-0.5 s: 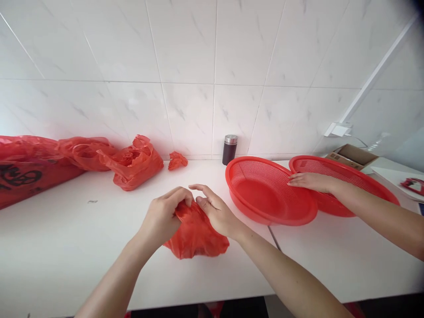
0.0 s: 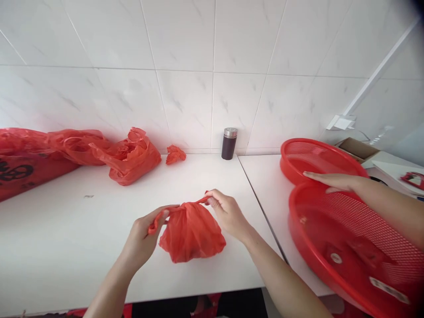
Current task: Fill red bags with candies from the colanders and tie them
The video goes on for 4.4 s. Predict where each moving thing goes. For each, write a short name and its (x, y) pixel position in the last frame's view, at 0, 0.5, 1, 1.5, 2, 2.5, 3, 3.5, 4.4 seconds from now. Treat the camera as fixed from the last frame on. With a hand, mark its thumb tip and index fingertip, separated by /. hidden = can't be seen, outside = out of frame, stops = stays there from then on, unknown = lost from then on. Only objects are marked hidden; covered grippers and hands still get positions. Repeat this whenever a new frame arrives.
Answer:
red plastic bag of candies: (191, 233) (195, 227) (200, 220) (198, 216) (200, 217) (201, 216) (200, 213) (199, 217) (68, 221)
left hand: (167, 214)/(177, 210) (180, 210)/(184, 211) (180, 202)/(182, 209) (182, 200)/(183, 207) (196, 200)/(194, 202) (196, 203)/(194, 208) (174, 208)/(180, 213) (178, 205)/(177, 195) (65, 203)/(46, 204)
right hand: (213, 197)/(206, 200) (211, 201)/(205, 201) (219, 192)/(216, 193) (201, 204)/(207, 206) (204, 204)/(208, 207) (204, 204)/(208, 205) (219, 192)/(217, 193) (215, 192)/(213, 191) (216, 195)/(217, 189)

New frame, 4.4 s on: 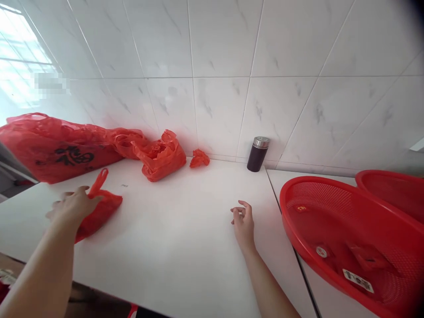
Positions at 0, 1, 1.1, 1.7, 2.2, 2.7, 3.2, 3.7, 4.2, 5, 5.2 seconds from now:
red plastic bag of candies: (98, 210) (122, 202) stops
thin red plastic bag: (199, 159) (228, 217) (223, 222) (223, 235) (197, 220) (203, 228) (213, 235) (212, 247) (222, 262) (246, 298) (243, 291)
pair of red and white wrapped candies: (323, 252) (323, 252) (323, 252) (323, 252) (323, 252) (323, 252) (323, 252) (323, 252) (305, 238) (311, 234) (306, 240)
left hand: (106, 189)/(94, 186) (218, 225)/(217, 227) (203, 223)/(200, 225) (206, 233)/(205, 225) (191, 248)/(210, 252) (192, 244)/(194, 242) (185, 241)/(189, 233) (186, 237)/(189, 223) unknown
right hand: (236, 210)/(238, 204) (238, 203)/(237, 206) (247, 202)/(246, 206) (250, 205)/(245, 206) (211, 225)/(202, 225) (234, 223)/(233, 216) (295, 256)/(290, 225) (297, 226)/(290, 202) (294, 237)/(291, 222) (306, 238)/(299, 225) (304, 254)/(298, 243)

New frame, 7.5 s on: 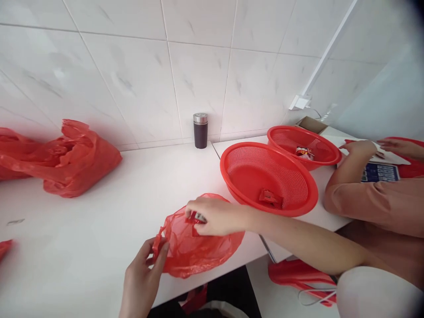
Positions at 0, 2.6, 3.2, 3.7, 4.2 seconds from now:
thin red plastic bag: (199, 243) (186, 248) (170, 227) (181, 200) (151, 200)
pair of red and white wrapped candies: (197, 224) (208, 227) (179, 232) hidden hidden
red snack packet: (270, 199) (183, 244) hidden hidden hidden
left hand: (169, 242)/(166, 241) (137, 268)/(142, 245) (99, 203)/(103, 175) (91, 161)/(104, 160) (113, 152)/(126, 130)
right hand: (201, 226)/(190, 215) (220, 249)/(215, 232) (237, 157)/(237, 167) (223, 138)/(220, 125) (200, 120)/(196, 118)

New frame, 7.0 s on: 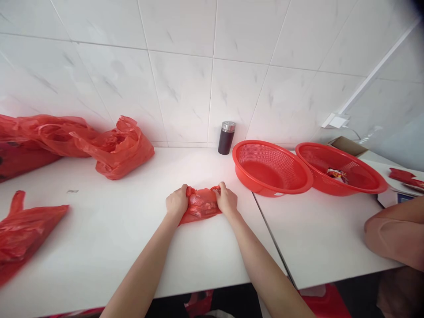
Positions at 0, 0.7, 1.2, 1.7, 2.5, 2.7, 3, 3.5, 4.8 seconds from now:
red plastic bag of candies: (26, 235) (26, 235) (26, 235) (26, 235) (26, 235) (26, 235) (26, 235) (26, 235) outside
thin red plastic bag: (201, 205) (201, 208) (200, 207) (203, 211) (202, 218) (179, 199) (61, 220) (26, 255) (26, 255)
left hand: (191, 195)/(187, 193) (198, 193)/(193, 196) (195, 192)/(196, 192) (187, 205)/(194, 201) (197, 202)/(198, 205) (173, 185)/(172, 189) (83, 190)/(75, 196) outside outside
right hand: (216, 190)/(218, 190) (206, 196)/(212, 194) (209, 189)/(216, 192) (224, 180)/(221, 178) (232, 179)/(229, 172) (229, 179)/(231, 172) (223, 183)/(223, 179) (216, 187)/(218, 185) (212, 192)/(212, 191)

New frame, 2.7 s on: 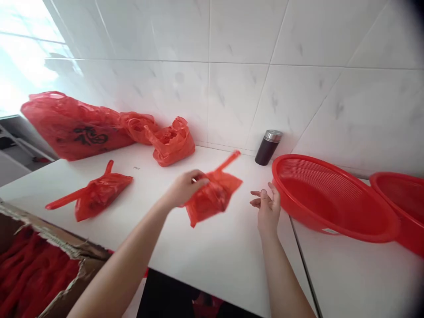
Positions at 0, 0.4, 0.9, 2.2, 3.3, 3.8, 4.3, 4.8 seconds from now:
red plastic bag of candies: (99, 195) (99, 195) (99, 195) (60, 180) (79, 182) (79, 182) (85, 177) (88, 174)
thin red plastic bag: (212, 196) (130, 186) (110, 203) (110, 203) (122, 202) (111, 207) (103, 199) (97, 194)
left hand: (208, 182)/(206, 185) (145, 168)/(139, 171) (94, 169)/(90, 166) (62, 176)/(64, 179) (106, 200)/(125, 195) (132, 183)/(124, 187) unknown
right hand: (265, 192)/(268, 184) (256, 194)/(257, 190) (247, 196)/(249, 194) (241, 200)/(242, 199) (240, 201)/(239, 201) stops

